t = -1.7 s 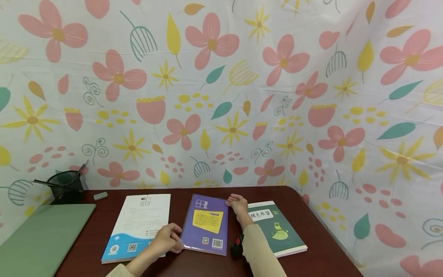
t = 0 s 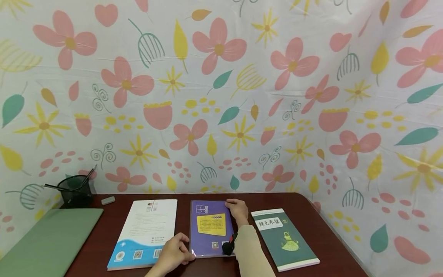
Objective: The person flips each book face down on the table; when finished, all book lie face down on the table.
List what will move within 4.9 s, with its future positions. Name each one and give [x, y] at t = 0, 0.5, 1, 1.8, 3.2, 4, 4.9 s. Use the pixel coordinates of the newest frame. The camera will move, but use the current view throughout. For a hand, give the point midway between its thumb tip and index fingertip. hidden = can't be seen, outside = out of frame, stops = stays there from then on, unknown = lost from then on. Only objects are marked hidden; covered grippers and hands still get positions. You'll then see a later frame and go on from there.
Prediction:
left hand: [200, 251] [199, 250] [200, 240] [252, 242] [289, 269] [282, 255] [281, 254]
right hand: [233, 202] [234, 202] [240, 201] [285, 207] [287, 210] stops

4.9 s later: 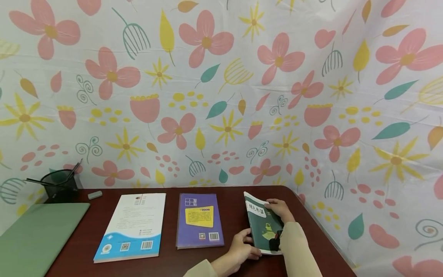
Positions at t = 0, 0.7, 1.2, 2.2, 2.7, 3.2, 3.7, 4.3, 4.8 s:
dark green book with white edges: [265, 224] [260, 223] [254, 209] [248, 194] [248, 196] [248, 194] [248, 195] [249, 209] [252, 218]
left hand: [266, 243] [254, 240] [246, 227] [237, 210] [235, 211] [232, 213] [228, 211] [234, 224] [248, 238]
right hand: [273, 203] [274, 197] [274, 182] [277, 164] [276, 165] [274, 167] [275, 172] [275, 188] [272, 195]

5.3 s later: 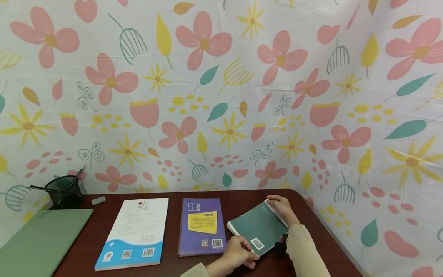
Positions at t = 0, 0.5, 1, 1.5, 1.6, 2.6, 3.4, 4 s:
left hand: [263, 254] [259, 247] [237, 220] [239, 222] [240, 223] [249, 240] [249, 240] [252, 242]
right hand: [275, 199] [282, 200] [302, 219] [299, 225] [299, 225] [293, 215] [283, 206] [277, 204]

